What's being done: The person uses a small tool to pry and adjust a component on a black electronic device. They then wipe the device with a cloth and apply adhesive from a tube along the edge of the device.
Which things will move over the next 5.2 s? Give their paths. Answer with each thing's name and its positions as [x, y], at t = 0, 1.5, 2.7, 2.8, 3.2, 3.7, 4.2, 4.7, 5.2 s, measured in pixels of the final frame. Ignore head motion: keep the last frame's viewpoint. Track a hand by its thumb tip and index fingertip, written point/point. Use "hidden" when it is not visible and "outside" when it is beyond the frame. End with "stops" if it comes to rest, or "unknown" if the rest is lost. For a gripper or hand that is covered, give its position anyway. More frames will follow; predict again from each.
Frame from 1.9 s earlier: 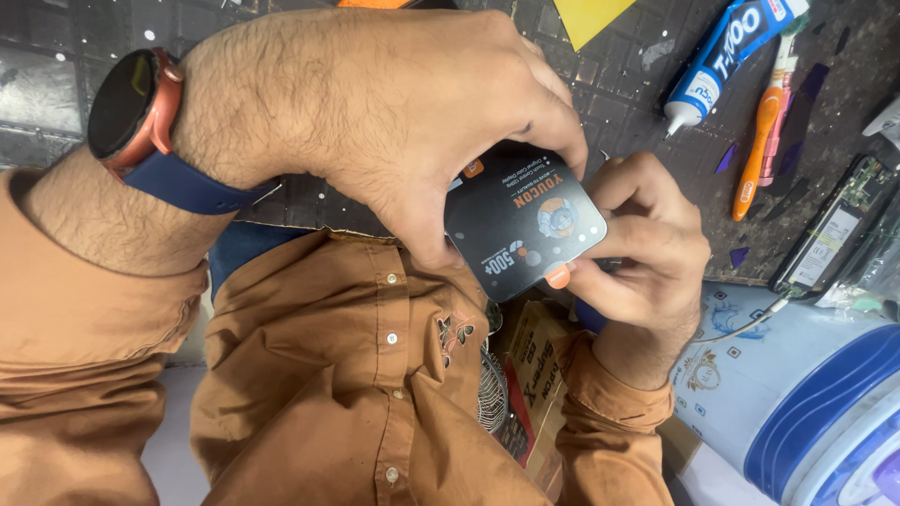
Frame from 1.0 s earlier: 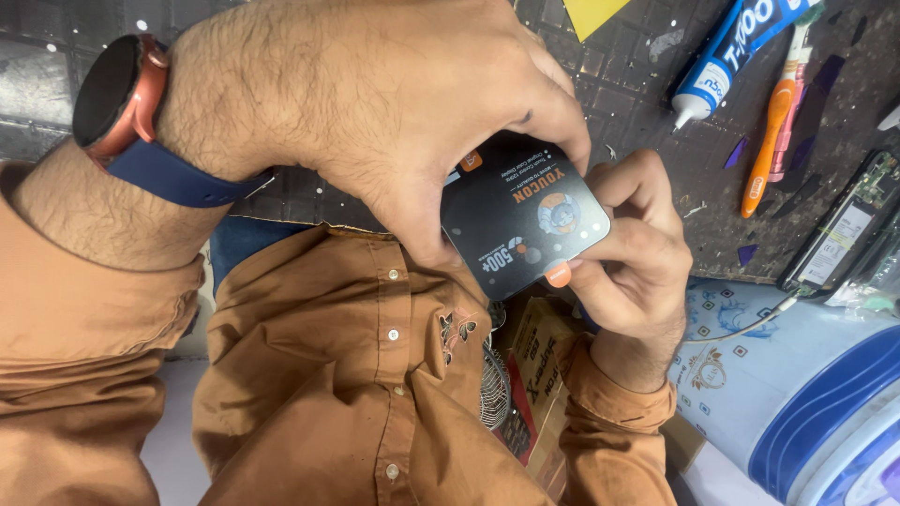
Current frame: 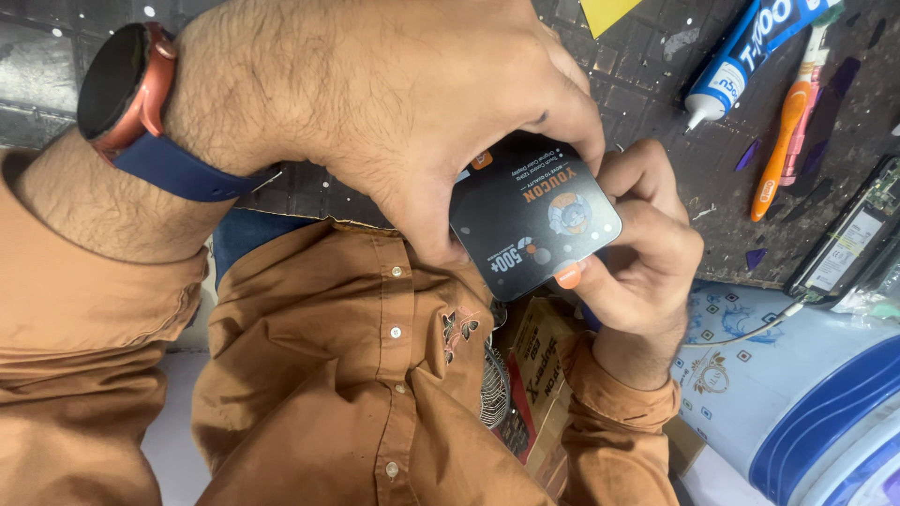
left hand: [468, 291]/[562, 169] [470, 310]/[593, 172] [459, 273]/[572, 174] [462, 295]/[571, 177] [459, 268]/[573, 170] [481, 279]/[558, 155] [478, 259]/[559, 154] [472, 267]/[560, 148] [479, 254]/[553, 149]
right hand: [560, 268]/[568, 233] [544, 267]/[590, 235] [563, 303]/[574, 283] [554, 301]/[574, 274] [533, 255]/[558, 270] [555, 252]/[574, 223] [561, 251]/[581, 218] [553, 255]/[567, 258] [556, 245]/[577, 224]

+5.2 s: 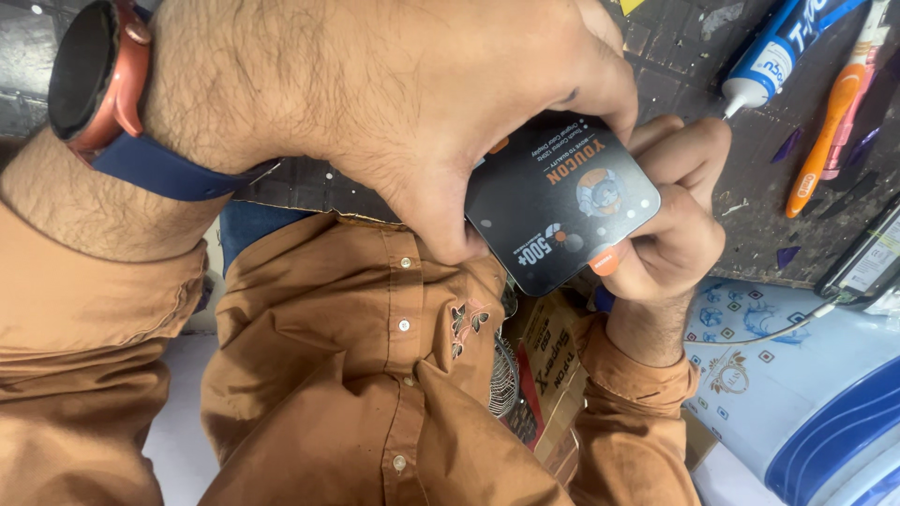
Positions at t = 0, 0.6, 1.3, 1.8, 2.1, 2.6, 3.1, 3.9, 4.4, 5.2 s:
black YOUCON phone screen panel with orange tab: [551, 191] [580, 158] [645, 104] [669, 65] [671, 76] [690, 45] [618, 73] [636, 80] [638, 79] [635, 66]
black phone body frame: hidden hidden [791, 8] outside outside outside outside outside outside outside
left hand: [487, 247]/[567, 135] [540, 205]/[618, 83] [688, 136]/outside [769, 121]/outside [711, 155]/outside outside outside outside outside outside
right hand: [570, 238]/[592, 217] [633, 214]/[699, 153] [697, 115]/[749, 87] [772, 49]/outside [762, 41]/outside outside outside outside outside outside

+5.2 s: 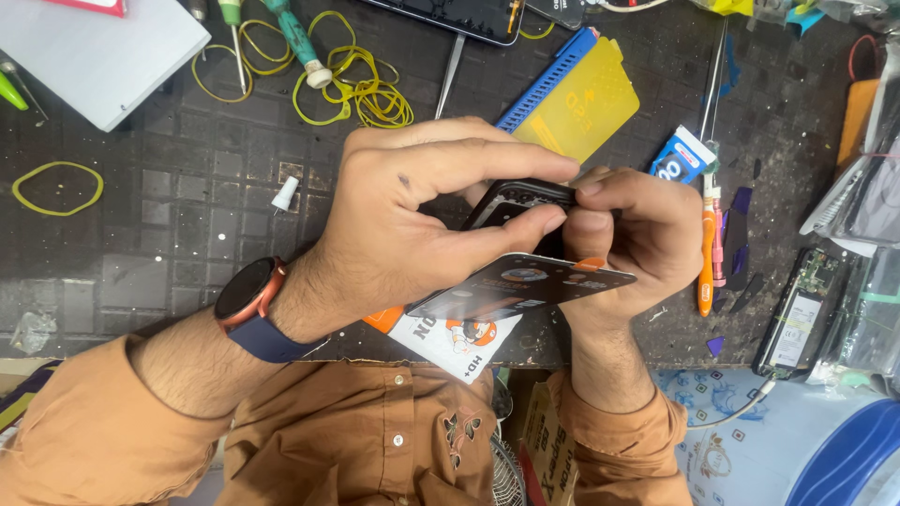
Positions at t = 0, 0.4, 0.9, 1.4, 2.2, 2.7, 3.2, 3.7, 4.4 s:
black phone body frame: [515, 208] [510, 210] [512, 213] [519, 211] [507, 216] [488, 220] [494, 211] [484, 207] [485, 207]
left hand: [549, 222]/[554, 176] [548, 222]/[555, 171] [548, 222]/[559, 176] [551, 222]/[552, 180] [549, 227]/[565, 185] [552, 230]/[562, 198] [545, 219]/[554, 188] stops
right hand: [590, 208]/[604, 199] [591, 210]/[603, 201] [588, 211]/[605, 197] [611, 205]/[614, 201] [596, 234]/[601, 204] [590, 230]/[595, 204] [583, 189]/[599, 198] stops

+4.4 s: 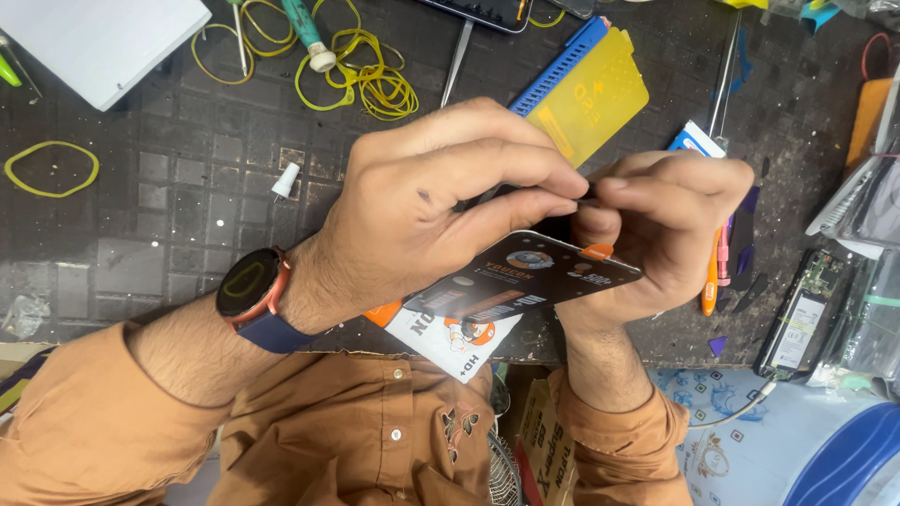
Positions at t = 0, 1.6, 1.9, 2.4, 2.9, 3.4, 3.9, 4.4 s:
black YOUCON phone screen panel with orange tab: [517, 275] [519, 278] [525, 285] [522, 289] [523, 286] [517, 285] [517, 293] [518, 294]
right hand: [604, 175]/[616, 185] [587, 186]/[613, 188] [577, 196]/[609, 193] [562, 196]/[604, 198] [562, 195]/[601, 195] [550, 206]/[594, 196] [562, 209]/[610, 191] [573, 210]/[602, 199]

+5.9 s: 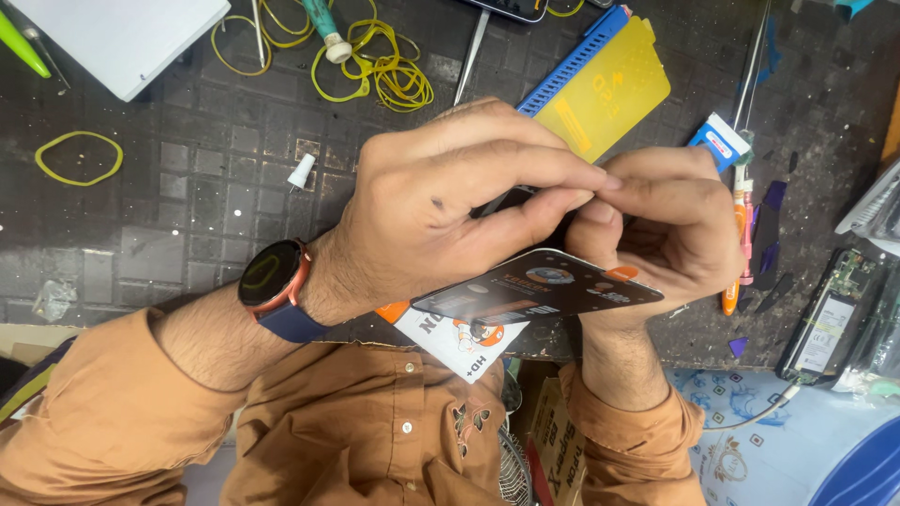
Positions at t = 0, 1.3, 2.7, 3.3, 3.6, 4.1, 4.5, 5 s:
left hand: [575, 197]/[600, 171] [583, 206]/[604, 176] [561, 190]/[576, 162] [555, 202]/[571, 160] [568, 191]/[563, 170] [565, 193]/[564, 164] [565, 192]/[564, 166] [568, 200]/[562, 168]

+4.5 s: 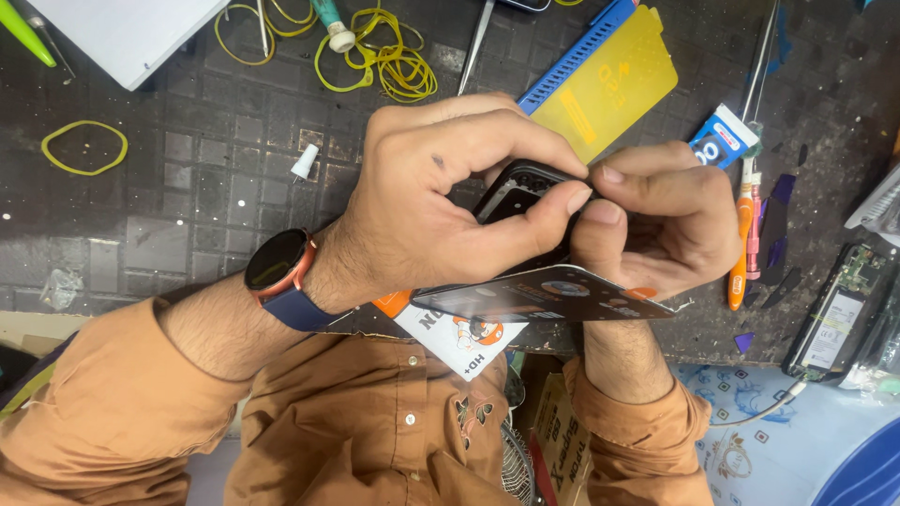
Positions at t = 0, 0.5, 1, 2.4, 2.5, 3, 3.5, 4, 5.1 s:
left hand: [572, 190]/[571, 164] [575, 198]/[568, 166] [576, 203]/[569, 169] [561, 204]/[570, 169] [559, 201]/[568, 169] [555, 209]/[572, 170] [557, 210]/[573, 171] [556, 201]/[565, 173] [550, 206]/[568, 173]
right hand: [601, 190]/[620, 200] [596, 190]/[619, 203] [603, 205]/[619, 208] [595, 195]/[622, 202] [595, 197]/[623, 203] [587, 195]/[627, 202] [584, 196]/[625, 201] [574, 188]/[606, 203] [574, 188]/[614, 202]

